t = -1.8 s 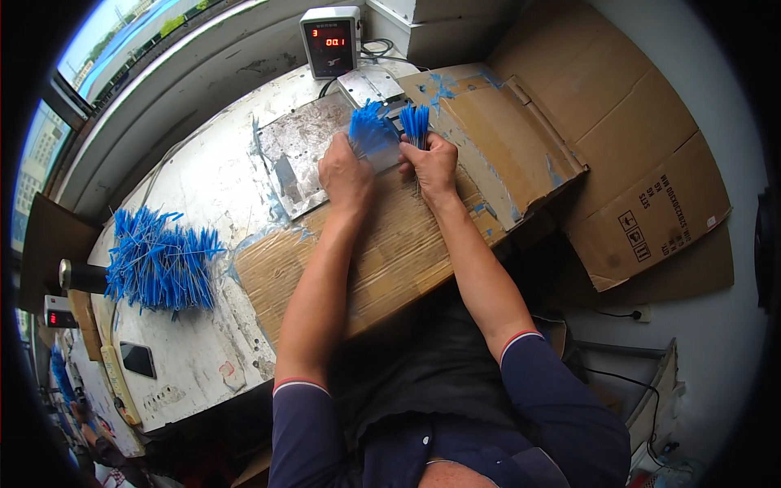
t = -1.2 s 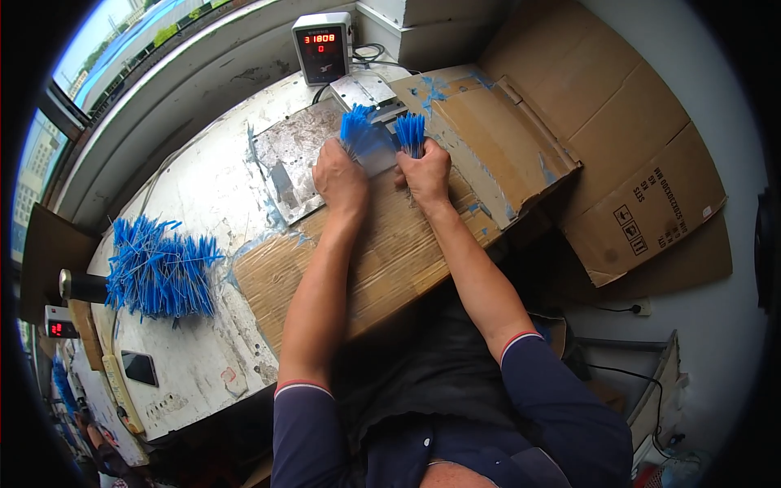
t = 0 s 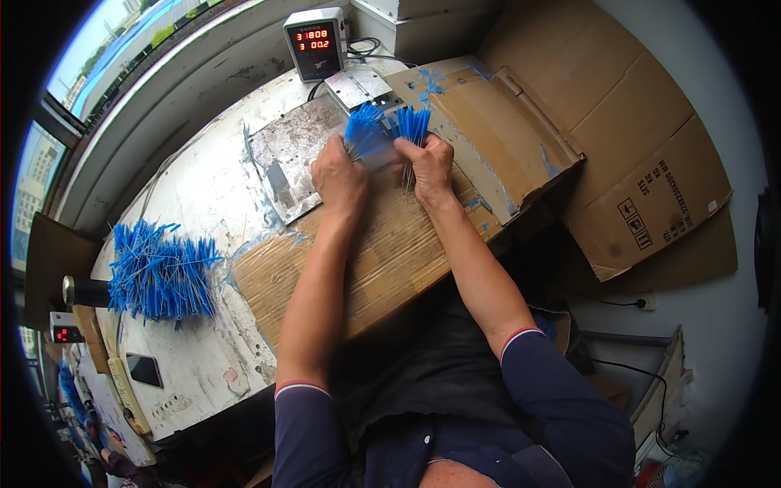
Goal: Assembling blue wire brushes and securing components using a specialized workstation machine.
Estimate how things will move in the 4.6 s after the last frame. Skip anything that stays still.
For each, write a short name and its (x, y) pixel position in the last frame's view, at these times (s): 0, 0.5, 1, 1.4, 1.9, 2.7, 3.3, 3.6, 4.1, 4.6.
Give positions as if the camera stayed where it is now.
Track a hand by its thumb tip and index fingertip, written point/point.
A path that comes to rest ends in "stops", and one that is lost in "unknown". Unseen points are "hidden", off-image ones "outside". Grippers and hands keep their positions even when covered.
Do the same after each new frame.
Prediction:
large bunch of blue-tipped wires: (361, 132) (347, 129) (349, 130) (365, 132) (366, 135) (342, 128) (361, 130) (361, 131) (362, 129) (336, 127)
small bunch of blue-tipped wires: (412, 131) (407, 129) (411, 126) (413, 129) (410, 132) (404, 128) (411, 128) (396, 125) (439, 128) (410, 132)
right hand: (397, 141)/(400, 139) (391, 147)/(399, 145) (389, 135)/(396, 138) (397, 135)/(400, 139) (399, 145)/(400, 150) (392, 141)/(394, 147) (388, 135)/(390, 140) (376, 138)/(391, 141) (414, 125)/(419, 129) (392, 142)/(402, 135)

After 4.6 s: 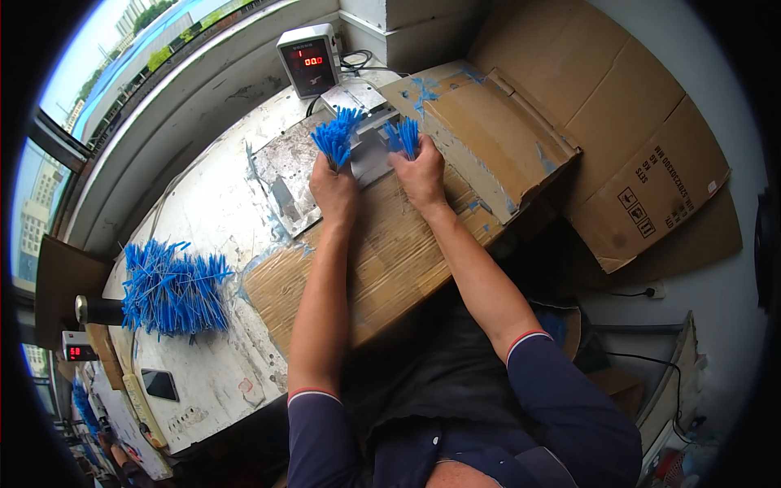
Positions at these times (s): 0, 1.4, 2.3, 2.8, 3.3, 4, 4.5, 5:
large bunch of blue-tipped wires: (334, 140) (317, 146) (353, 142) (348, 142) (327, 145) (368, 144) (344, 142) (348, 145)
left hand: (346, 152)/(340, 146) (333, 148)/(331, 151) (344, 162)/(342, 158) (341, 162)/(338, 155) (329, 161)/(324, 150) (350, 164)/(349, 154) (339, 160)/(333, 155) (340, 158)/(338, 154)

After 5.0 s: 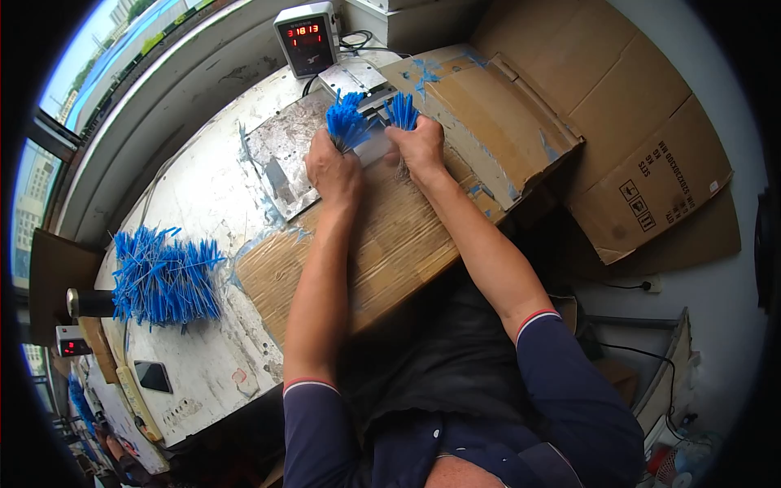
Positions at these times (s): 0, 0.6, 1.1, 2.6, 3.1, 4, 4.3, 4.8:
large bunch of blue-tipped wires: (345, 126) (361, 126) (338, 124) (362, 127) (335, 124) (358, 125) stops

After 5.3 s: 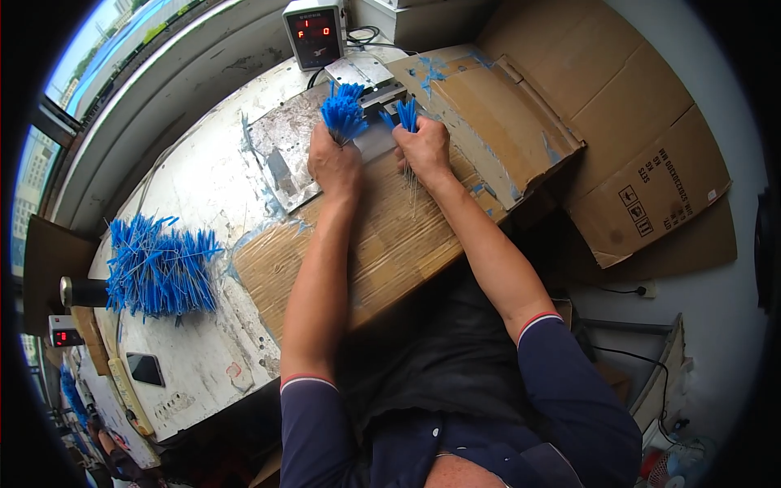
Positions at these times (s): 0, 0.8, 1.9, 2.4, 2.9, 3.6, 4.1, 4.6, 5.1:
large bunch of blue-tipped wires: (342, 116) (339, 116) (354, 128) (351, 133) (345, 128) (358, 135) (357, 136) (291, 129) (302, 128)
small bunch of blue-tipped wires: (406, 120) (413, 117) (383, 143) (397, 155) (435, 96) (409, 105) (422, 102) (380, 143) (402, 116)
left hand: (340, 128)/(337, 126) (339, 124)/(334, 121) (338, 144)/(338, 142) (332, 149)/(330, 143) (360, 137)/(359, 143) (371, 143)/(362, 146) (368, 143)/(362, 143) (310, 128)/(314, 133) (318, 126)/(322, 133)
right hand: (394, 129)/(396, 135) (400, 123)/(398, 133) (380, 155)/(384, 148) (405, 168)/(410, 164) (412, 97)/(415, 102) (402, 114)/(406, 116) (406, 110)/(408, 116) (387, 150)/(395, 146) (394, 133)/(400, 135)

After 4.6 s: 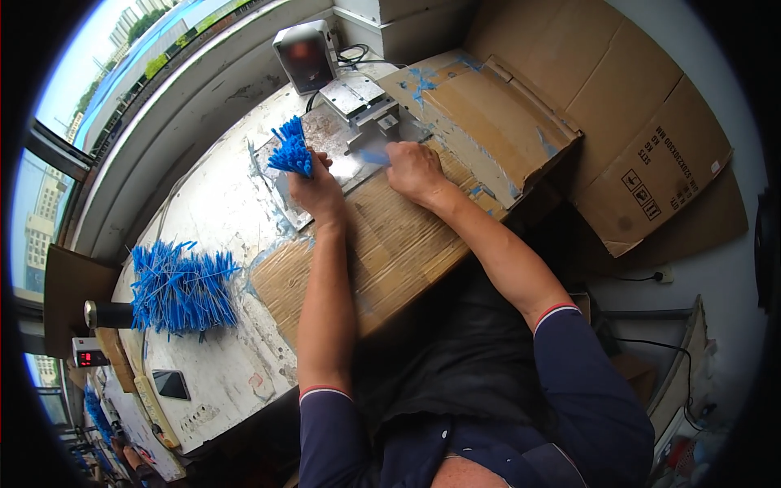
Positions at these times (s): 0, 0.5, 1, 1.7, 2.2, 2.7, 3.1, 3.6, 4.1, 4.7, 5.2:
large bunch of blue-tipped wires: (293, 152) (303, 151) (316, 147) (361, 143) (340, 140) (323, 145) (327, 142) (331, 143) (310, 151) (333, 144) (354, 140)
small bunch of blue-tipped wires: (378, 157) (397, 129) (401, 127) (420, 113) (416, 153) (418, 151) (394, 139) (401, 138) (401, 131) (399, 122) (415, 129)
left hand: (310, 150)/(315, 155) (317, 148)/(322, 154) (324, 150)/(320, 146) (348, 159)/(347, 151) (335, 155)/(334, 147) (326, 155)/(325, 143) (347, 148)/(347, 144) (351, 151)/(350, 144) (331, 149)/(332, 147) (336, 154)/(331, 146) (346, 160)/(344, 152)
right hand: (386, 164)/(393, 158) (391, 147)/(397, 148) (390, 140)/(396, 143) (409, 112)/(400, 119) (409, 166)/(429, 164) (413, 161)/(421, 164) (387, 160)/(389, 157) (389, 156)/(392, 158) (393, 150)/(398, 153) (389, 136)/(394, 142) (403, 143)/(407, 142)

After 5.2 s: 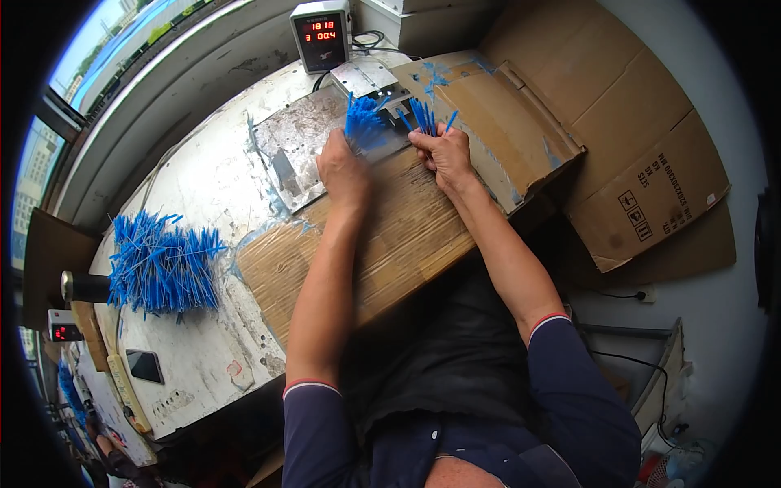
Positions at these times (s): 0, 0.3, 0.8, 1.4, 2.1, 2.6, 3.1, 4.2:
large bunch of blue-tipped wires: (361, 126) (374, 128) (336, 123) (361, 126) (368, 127) (337, 125) (335, 122) (362, 124)
small bunch of blue-tipped wires: (426, 122) (421, 126) (410, 118) (411, 117) (406, 127) (386, 134) (394, 140) (411, 123)
left hand: (350, 145)/(349, 137) (355, 144)/(354, 140) (336, 137)/(335, 128) (347, 143)/(347, 139) (347, 144)/(347, 137) (359, 131)/(357, 128) (352, 130)/(348, 127) (350, 139)/(349, 135)
right hand: (411, 134)/(416, 134) (407, 141)/(412, 135) (397, 134)/(403, 129) (401, 129)/(405, 130) (401, 138)/(405, 144) (381, 145)/(382, 148) (382, 155)/(386, 155) (403, 130)/(405, 132)

